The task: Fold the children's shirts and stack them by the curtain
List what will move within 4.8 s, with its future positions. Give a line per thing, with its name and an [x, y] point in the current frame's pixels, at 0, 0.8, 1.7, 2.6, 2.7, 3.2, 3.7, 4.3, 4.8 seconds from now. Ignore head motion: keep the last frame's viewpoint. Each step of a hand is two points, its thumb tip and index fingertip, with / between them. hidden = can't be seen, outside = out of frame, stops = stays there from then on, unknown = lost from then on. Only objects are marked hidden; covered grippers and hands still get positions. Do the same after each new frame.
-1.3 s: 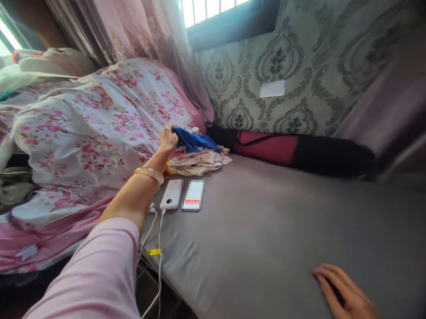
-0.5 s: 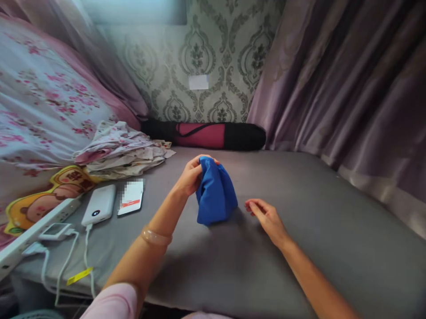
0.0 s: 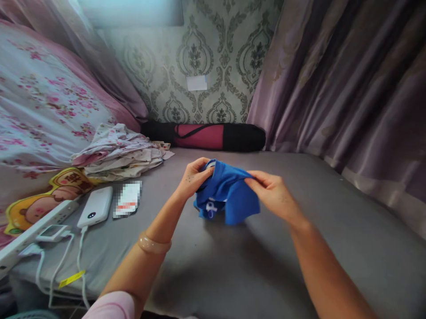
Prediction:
blue Pepsi children's T-shirt: [226, 191] [241, 207] [251, 202] [225, 162] [224, 156] [228, 171] [236, 159] [241, 161] [234, 157]
left hand: [219, 168]/[215, 168] [241, 177]/[238, 188] [232, 184]/[233, 187] [194, 109]/[199, 108] [187, 94]/[192, 94] [205, 110]/[202, 114] [212, 105]/[210, 110] [214, 112]/[212, 117] [202, 100]/[204, 98]
right hand: [244, 180]/[238, 178] [248, 184]/[243, 185] [277, 167]/[275, 170] [276, 117]/[270, 115] [282, 103]/[274, 100] [275, 114]/[274, 123] [271, 114]/[269, 123] [270, 116]/[267, 124] [285, 109]/[283, 107]

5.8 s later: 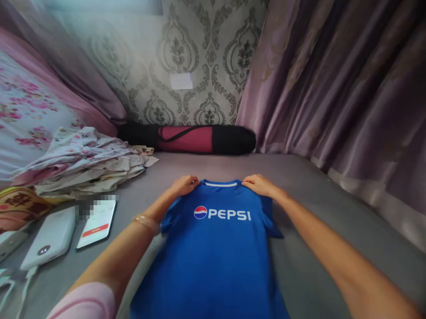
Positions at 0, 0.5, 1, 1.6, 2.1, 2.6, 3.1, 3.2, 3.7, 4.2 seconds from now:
blue Pepsi children's T-shirt: [214, 244] [215, 235] [212, 221] [215, 220] [216, 220] [218, 219] [218, 219] [218, 219] [212, 222] [209, 221]
left hand: [199, 182]/[198, 185] [200, 177]/[196, 180] [199, 170]/[196, 169] [207, 179]/[205, 172] [208, 179]/[205, 172] [208, 179]/[206, 172] [209, 179]/[207, 173] [210, 180]/[208, 173] [169, 179]/[169, 184] [175, 178]/[173, 179]
right hand: [243, 183]/[242, 187] [237, 182]/[237, 183] [235, 173]/[235, 174] [239, 169]/[242, 178] [254, 178]/[256, 181] [257, 178]/[256, 179] [243, 180]/[245, 175] [236, 183]/[239, 176] [221, 177]/[219, 173] [194, 180]/[198, 173]

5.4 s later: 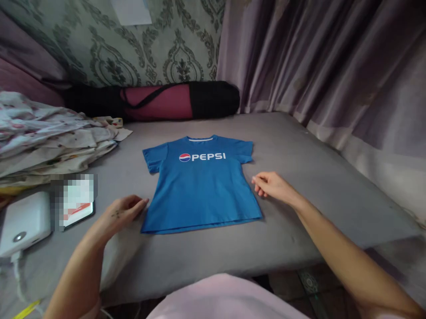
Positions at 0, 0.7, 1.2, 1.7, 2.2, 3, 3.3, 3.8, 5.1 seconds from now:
left hand: [150, 200]/[142, 209] [154, 208]/[143, 215] [153, 217]/[148, 214] [169, 203]/[170, 192] [176, 207]/[177, 188] [190, 165]/[189, 158] [178, 136]/[180, 136] [182, 136]/[183, 138] unknown
right hand: [251, 178]/[252, 185] [254, 199]/[258, 203] [255, 206]/[255, 210] [244, 190]/[236, 191] [239, 200]/[234, 183] [220, 167]/[221, 158] [222, 134]/[220, 138] [218, 136]/[218, 137] [240, 134]/[237, 135]

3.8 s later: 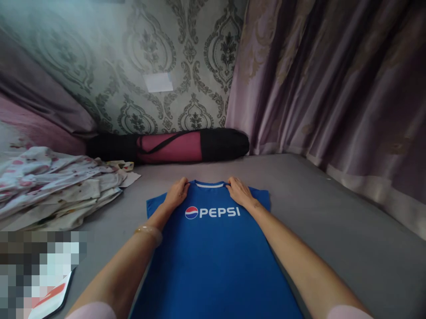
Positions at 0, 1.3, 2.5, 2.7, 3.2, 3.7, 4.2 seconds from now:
blue Pepsi children's T-shirt: [212, 241] [211, 233] [211, 229] [210, 234] stops
right hand: [227, 185]/[228, 185] [252, 182]/[248, 182] [228, 177]/[225, 173] [227, 177]/[226, 176] [231, 191]/[235, 183] [225, 227]/[227, 208] outside/[247, 285]

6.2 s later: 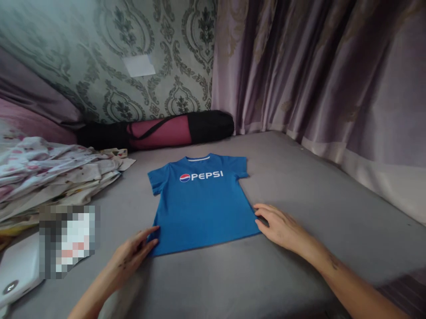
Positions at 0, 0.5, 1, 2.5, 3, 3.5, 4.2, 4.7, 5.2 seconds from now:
blue Pepsi children's T-shirt: [202, 200] [205, 203] [202, 199] [199, 199] [196, 200] stops
left hand: [157, 239]/[159, 231] [219, 184]/[219, 186] [253, 169]/[245, 165] [211, 160]/[207, 154] [207, 164]/[204, 155] [229, 232]/[229, 217] [230, 236]/[232, 215] [234, 248]/[237, 227] unknown
right hand: [259, 219]/[254, 216] [247, 203]/[250, 207] [248, 209]/[246, 202] [232, 246]/[221, 239] [231, 227]/[226, 209] [220, 172]/[218, 167] [204, 162]/[209, 156] [202, 176]/[203, 172] [208, 167]/[204, 168]

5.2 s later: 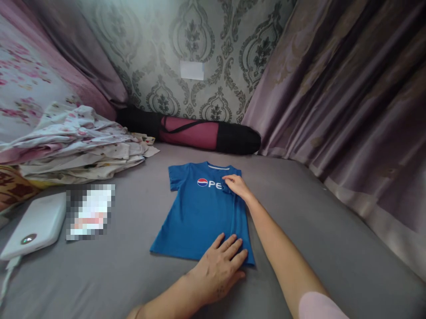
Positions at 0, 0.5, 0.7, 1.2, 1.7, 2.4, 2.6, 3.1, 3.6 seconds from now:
right hand: [228, 179]/[222, 178] [224, 176]/[230, 170] [228, 173]/[230, 168] [225, 200]/[233, 190] [225, 243]/[227, 220] [191, 168]/[196, 164] [191, 169]/[195, 164] [168, 175]/[173, 170] [196, 163]/[193, 163]

